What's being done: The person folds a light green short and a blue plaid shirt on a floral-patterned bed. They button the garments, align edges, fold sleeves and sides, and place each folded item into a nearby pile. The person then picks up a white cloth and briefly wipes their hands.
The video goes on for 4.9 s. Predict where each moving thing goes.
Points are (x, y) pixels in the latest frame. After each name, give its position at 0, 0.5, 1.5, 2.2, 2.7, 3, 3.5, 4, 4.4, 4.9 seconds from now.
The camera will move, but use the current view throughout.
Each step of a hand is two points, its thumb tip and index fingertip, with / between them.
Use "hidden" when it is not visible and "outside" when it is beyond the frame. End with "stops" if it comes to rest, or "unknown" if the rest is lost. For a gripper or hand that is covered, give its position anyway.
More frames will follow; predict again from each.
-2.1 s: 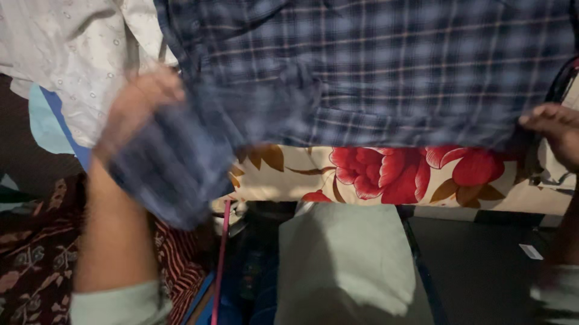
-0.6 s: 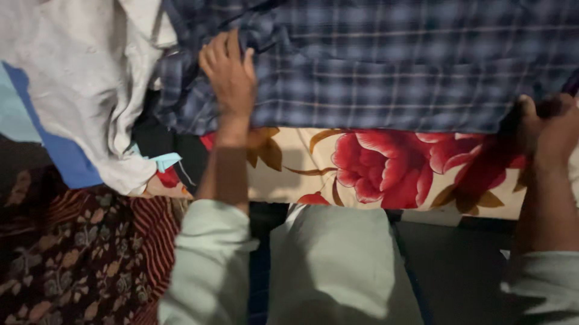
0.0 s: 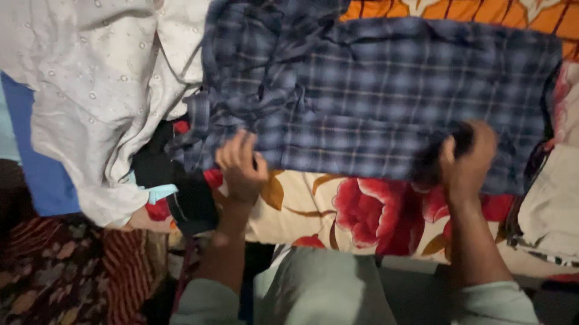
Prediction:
blue plaid shirt: (375, 97) (355, 105) (367, 114) (390, 109) (368, 100) (381, 112) (392, 110) (391, 99) (389, 100) (403, 81)
left hand: (258, 153)/(246, 130) (271, 154)/(259, 129) (274, 154)/(260, 123) (286, 151)/(268, 130) (289, 154)/(273, 131) (272, 134)/(266, 137) (256, 134)/(259, 138) (250, 140)/(250, 138) (250, 140)/(253, 140) (246, 135)/(243, 129)

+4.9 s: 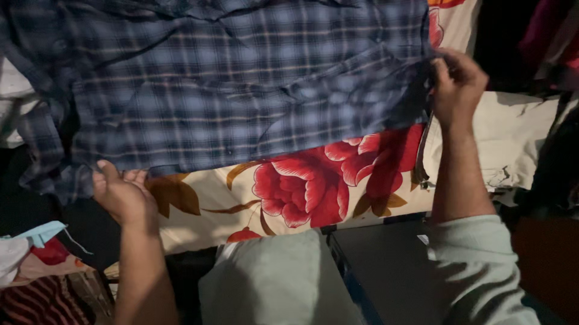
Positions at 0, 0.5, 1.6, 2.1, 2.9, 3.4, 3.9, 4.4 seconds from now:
blue plaid shirt: (240, 79) (242, 80) (235, 84) (229, 86) (230, 120) (256, 149) (254, 154) (258, 165)
left hand: (102, 163)/(104, 157) (112, 160)/(122, 167) (127, 162)/(131, 172) (99, 163)/(109, 158) (169, 207)/(164, 204) (147, 103)/(145, 93) unknown
right hand: (436, 57)/(439, 48) (400, 103)/(420, 87) (405, 130)/(413, 131) (406, 66)/(410, 57) (374, 158)/(400, 138) (393, 109)/(389, 97) (392, 105)/(395, 107) (376, 185)/(378, 175)

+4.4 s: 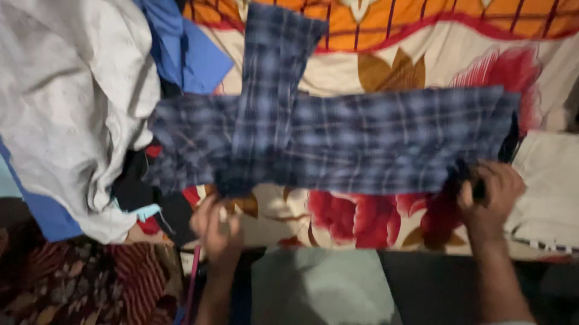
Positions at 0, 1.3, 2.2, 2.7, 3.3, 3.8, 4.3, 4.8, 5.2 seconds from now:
blue plaid shirt: (330, 140) (359, 148) (343, 154) (343, 154) (322, 148) (328, 141) (351, 120) (339, 144) (334, 141)
left hand: (234, 209)/(226, 193) (210, 125)/(194, 124) (174, 153)/(167, 145) (197, 137)/(170, 122) (192, 122)/(171, 108) (223, 234)/(217, 233) (264, 232)/(253, 220) (299, 235)/(310, 227) (319, 224)/(318, 211)
right hand: (464, 179)/(470, 168) (508, 135)/(531, 128) (533, 133)/(526, 123) (505, 143)/(527, 124) (455, 124)/(496, 96) (368, 225)/(363, 219) (382, 294)/(377, 286) (355, 275)/(330, 248) (448, 215)/(430, 212)

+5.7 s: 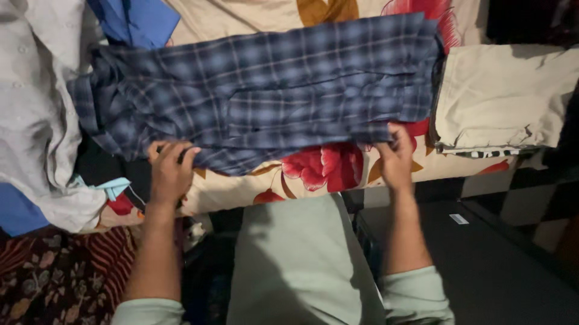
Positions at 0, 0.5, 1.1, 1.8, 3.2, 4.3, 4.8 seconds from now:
blue plaid shirt: (262, 92) (261, 87) (240, 90) (234, 96) (309, 63) (319, 67) (328, 80)
left hand: (198, 150)/(193, 146) (219, 57)/(203, 46) (216, 122)/(175, 80) (130, 151)/(135, 138) (333, 81)/(332, 57) (274, 87)/(241, 79) (267, 34)/(265, 31)
right hand: (373, 135)/(378, 128) (412, 73)/(420, 68) (351, 82)/(378, 51) (139, 110)/(127, 88) (418, 106)/(413, 102) (401, 97)/(403, 96) unknown

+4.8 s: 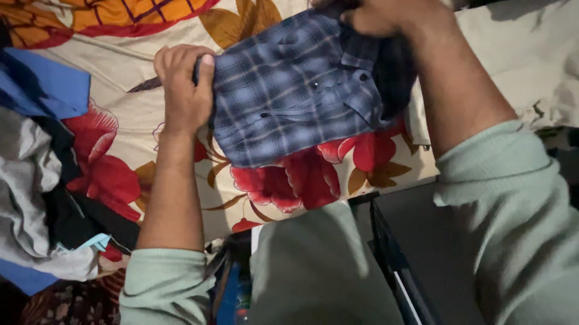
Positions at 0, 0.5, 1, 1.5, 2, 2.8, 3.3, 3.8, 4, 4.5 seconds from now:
blue plaid shirt: (303, 88) (292, 90) (305, 77) (317, 80) (308, 88) (320, 92) (327, 173) (367, 181) (377, 182) (418, 143)
left hand: (208, 57)/(207, 53) (202, 71)/(192, 64) (257, 126)/(244, 99) (314, 100)/(307, 87) (184, 109)/(155, 68) (228, 86)/(195, 67) (244, 217)/(233, 194) (286, 207)/(317, 204) (303, 206)/(340, 201) (374, 149)/(365, 134)

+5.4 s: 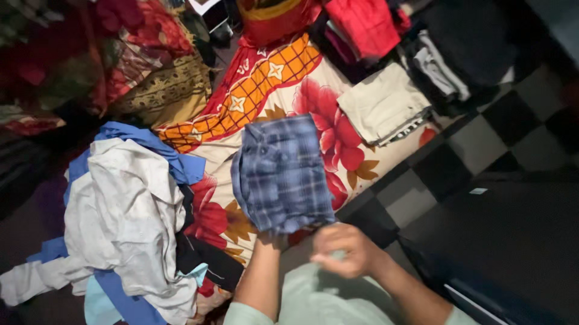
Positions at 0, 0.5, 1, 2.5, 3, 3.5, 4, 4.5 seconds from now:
blue plaid shirt: (282, 176) (301, 193) (274, 222) (192, 199) (169, 203) (204, 172) (233, 175) (262, 190)
left hand: (256, 174)/(283, 166) (258, 212)/(293, 199) (201, 237)/(236, 219) (121, 230)/(166, 199) (100, 231)/(146, 198) (147, 216)/(187, 187) (150, 224)/(187, 195) (243, 246)/(202, 212)
right hand: (324, 258)/(324, 255) (283, 234)/(281, 222) (332, 204)/(309, 189) (319, 179)/(323, 157) (250, 189)/(241, 175) (297, 187)/(304, 188) (291, 155)/(285, 154) (312, 154)/(289, 147)

